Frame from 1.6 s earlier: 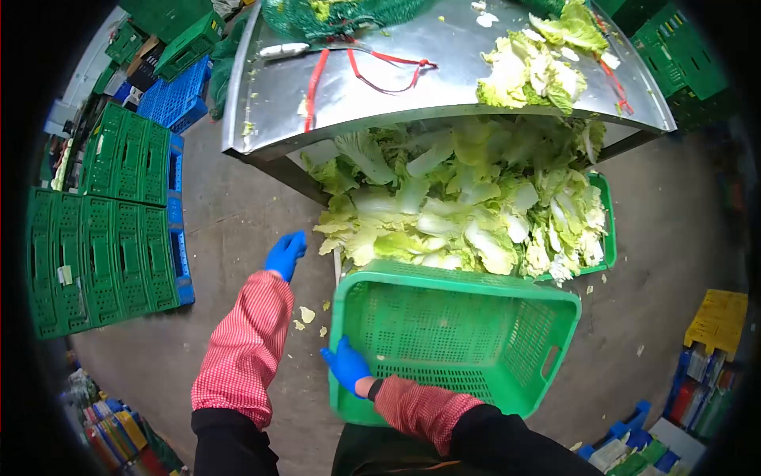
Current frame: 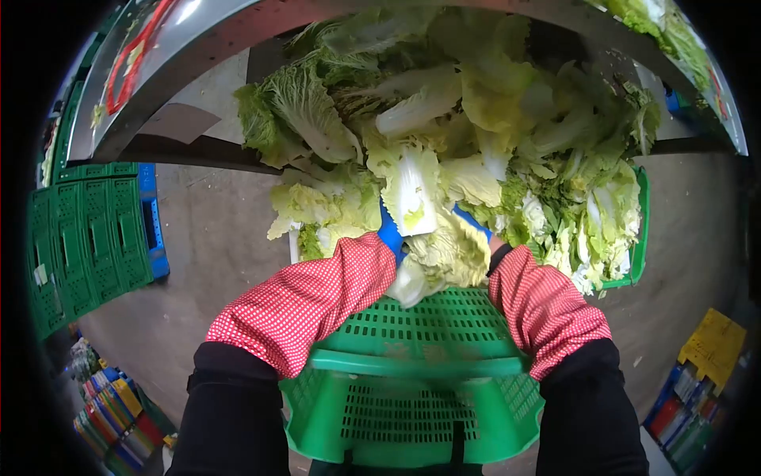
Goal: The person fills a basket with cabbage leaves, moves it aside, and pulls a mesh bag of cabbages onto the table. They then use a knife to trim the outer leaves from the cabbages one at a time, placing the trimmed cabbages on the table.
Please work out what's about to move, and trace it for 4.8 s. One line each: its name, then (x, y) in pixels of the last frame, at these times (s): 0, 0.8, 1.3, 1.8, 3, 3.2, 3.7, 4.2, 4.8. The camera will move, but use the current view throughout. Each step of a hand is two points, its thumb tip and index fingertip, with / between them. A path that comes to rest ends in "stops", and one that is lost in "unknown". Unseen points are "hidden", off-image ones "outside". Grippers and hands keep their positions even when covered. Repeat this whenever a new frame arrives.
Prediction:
green plastic basket: (413, 378) (413, 378) (430, 376) (415, 359) (390, 325) stops
bunch of loose cabbage leaves: (434, 244) (436, 435) (379, 293) stops
left hand: (411, 193)/(417, 196) (381, 459)/(376, 429) (278, 366)/(271, 358) (206, 357)/(189, 318) (62, 276)/(71, 260) (47, 181)/(60, 166) unknown
right hand: (445, 202)/(437, 220) (492, 451)/(496, 431) (562, 363)/(562, 367) (604, 338)/(622, 306) unknown

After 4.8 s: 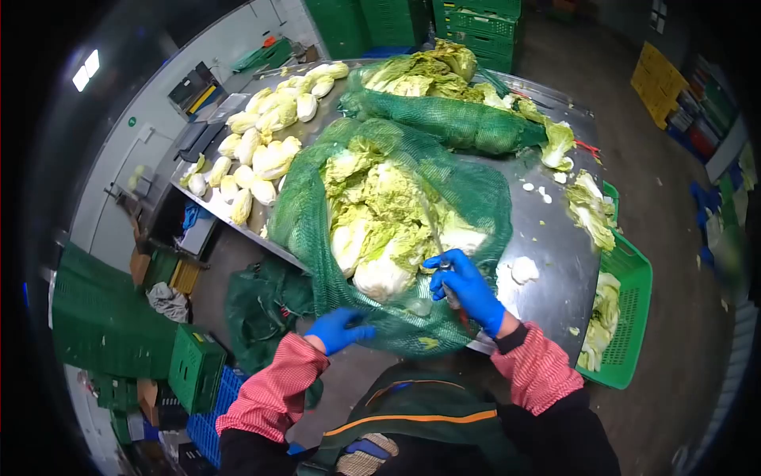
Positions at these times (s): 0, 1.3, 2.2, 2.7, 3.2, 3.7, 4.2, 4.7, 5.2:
white-handled knife: (441, 256) hidden (535, 287) (534, 268) (533, 268) (550, 275) (622, 287) (543, 268) (539, 281)
green mesh bag of cabbages: (386, 232) (398, 220) (399, 210) stops
napa cabbage head: (390, 256) (504, 248) (514, 264) (507, 248) (511, 254) (520, 270) (505, 270) (511, 264) (506, 271)
large outer cabbage leaf: hidden hidden hidden hidden hidden hidden (556, 275) (575, 273) (575, 273)
left hand: (364, 327)/(358, 307) (492, 310)/(494, 296) (510, 281)/(507, 236) (506, 250)/(499, 229) (506, 253)/(499, 229) (518, 267)/(509, 251) (514, 229)/(510, 196) (526, 253)/(517, 234) (491, 227)/(474, 193)
right hand: (441, 272)/(434, 266) (529, 265)/(538, 235) (535, 298)/(533, 291) (536, 278)/(535, 276) (532, 268)/(530, 271) (535, 276)/(545, 281) (599, 288)/(611, 285) (537, 265)/(543, 265) (526, 291)/(533, 288)

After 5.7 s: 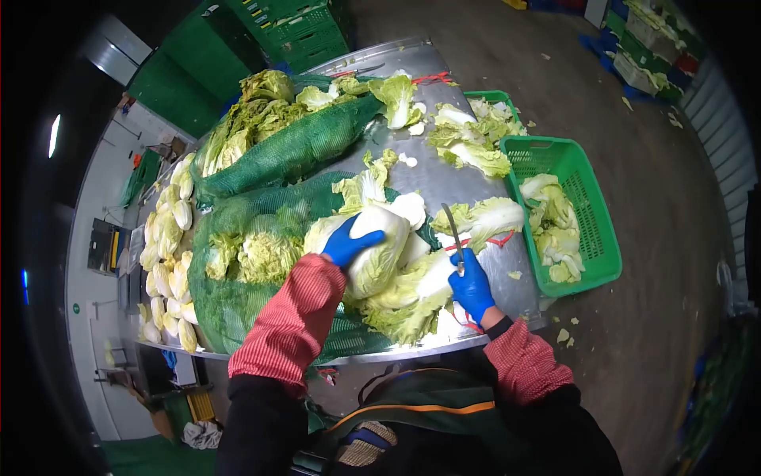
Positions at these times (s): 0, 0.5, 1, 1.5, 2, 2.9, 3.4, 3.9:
white-handled knife: (458, 244) (419, 233) (400, 244) (425, 231) (410, 235) (426, 246) (403, 244) (412, 244)
napa cabbage head: (376, 249) (365, 274) (380, 287) (381, 295) (383, 280) (394, 284) (384, 286) (387, 287)
left hand: (382, 238)/(370, 217) (319, 265)/(349, 248) (372, 291)/(343, 239) (334, 283)/(360, 255) (339, 264)/(361, 247) (363, 265)/(340, 247) (368, 271)/(355, 265) (374, 270)/(362, 266)
right hand: (453, 274)/(456, 258) (423, 267)/(421, 236) (394, 283)/(400, 239) (425, 269)/(415, 232) (395, 273)/(399, 234) (421, 272)/(418, 258) (392, 264)/(406, 248) (414, 275)/(414, 253)

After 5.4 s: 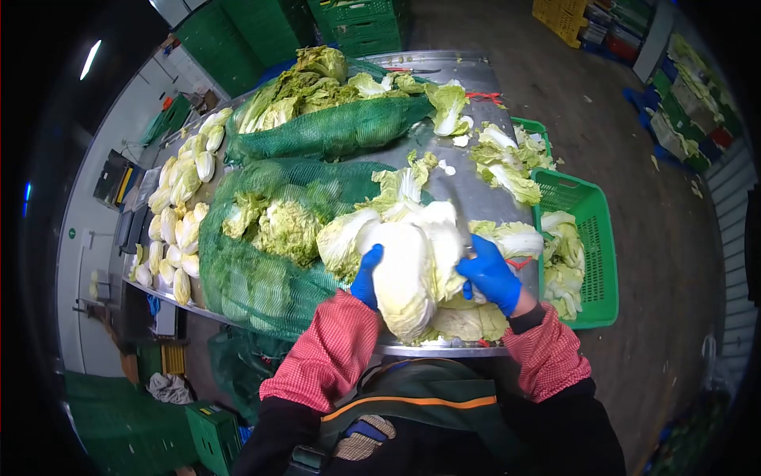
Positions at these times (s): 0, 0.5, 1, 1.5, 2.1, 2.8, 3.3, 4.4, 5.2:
white-handled knife: (467, 244) (438, 256) (440, 214) (443, 230) (479, 227) (453, 234) (447, 236) hidden (462, 246)
napa cabbage head: (404, 276) (399, 249) (387, 237) (414, 258) (418, 271) (409, 267) (416, 273) (399, 266) (430, 284)
left hand: (375, 243)/(402, 235) (357, 222)/(385, 211) (373, 209)/(400, 192) (407, 247)/(400, 229) (396, 250)/(415, 244) (389, 244)/(415, 243) (405, 265)/(417, 243) (365, 244)/(405, 234) (418, 259)/(422, 243)
right hand: (455, 266)/(448, 240) (428, 291)/(434, 254) (425, 243)/(430, 211) (434, 265)/(442, 228) (468, 259)/(461, 233) (439, 261)/(444, 230) (444, 273)/(444, 232) (479, 259)/(495, 212) (456, 278)/(453, 242)

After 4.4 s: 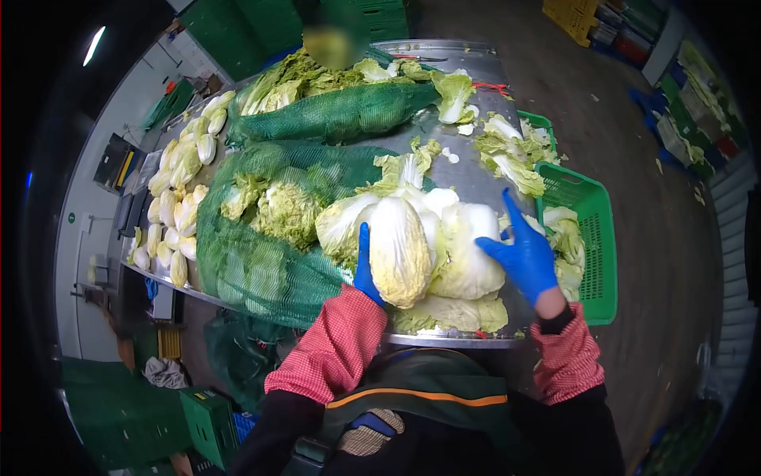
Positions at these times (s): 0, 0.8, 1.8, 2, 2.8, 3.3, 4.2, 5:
white-handled knife: hidden (463, 233) (454, 236) (451, 257) (451, 253) (458, 233) (460, 232) (450, 231)
napa cabbage head: (398, 251) (429, 270) (416, 267) (418, 266) (412, 271) (404, 274) (435, 265) (399, 253)
left hand: (364, 228)/(405, 219) (418, 244)/(422, 228) (421, 259)/(416, 234) (431, 283)/(403, 242) (424, 294)/(399, 250) (403, 282)/(396, 242) (441, 276)/(423, 233) (362, 228)/(410, 217)
right hand: (481, 247)/(499, 199) (457, 265)/(455, 228) (451, 255)/(446, 244) (462, 273)/(456, 266) (465, 268)/(465, 268) (451, 257)/(461, 251) (452, 271)/(456, 221) (499, 245)/(509, 203)

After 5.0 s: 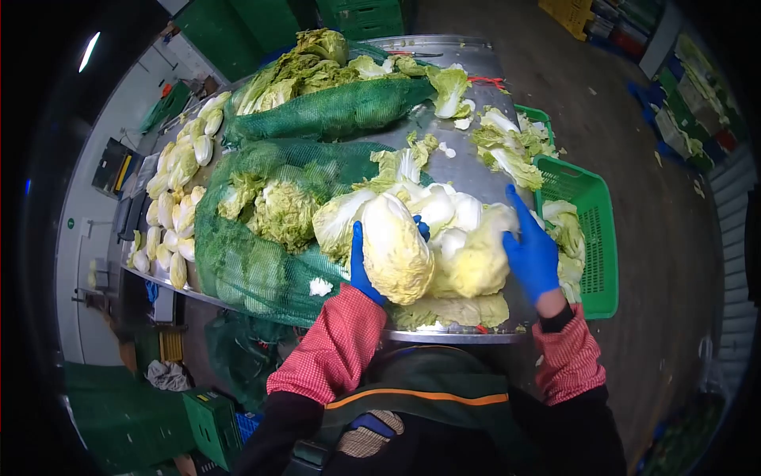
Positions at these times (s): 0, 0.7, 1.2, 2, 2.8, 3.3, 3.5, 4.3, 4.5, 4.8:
white-handled knife: (447, 224) (437, 224) (451, 224) (473, 225) (446, 220) (438, 220) (465, 214) (443, 211) (442, 210) (438, 216)
napa cabbage head: (396, 249) (412, 253) (427, 255) (425, 257) (406, 262) (416, 262) (413, 262) (390, 268) (388, 268) (406, 273)
left hand: (358, 224)/(406, 212) (412, 247)/(397, 220) (436, 256)/(408, 221) (426, 244)/(419, 225) (389, 236)/(412, 235) (415, 256)/(409, 230) (403, 249)/(412, 232) (390, 238)/(425, 247) (379, 245)/(416, 252) (386, 240)/(420, 245)
right hand: (498, 238)/(506, 195) (431, 262)/(438, 207) (443, 262)/(450, 210) (462, 254)/(458, 218) (443, 252)/(446, 224) (435, 262)/(440, 214) (453, 253)/(450, 217) (429, 231)/(430, 230) (425, 231)/(427, 230) (423, 244)/(430, 232)

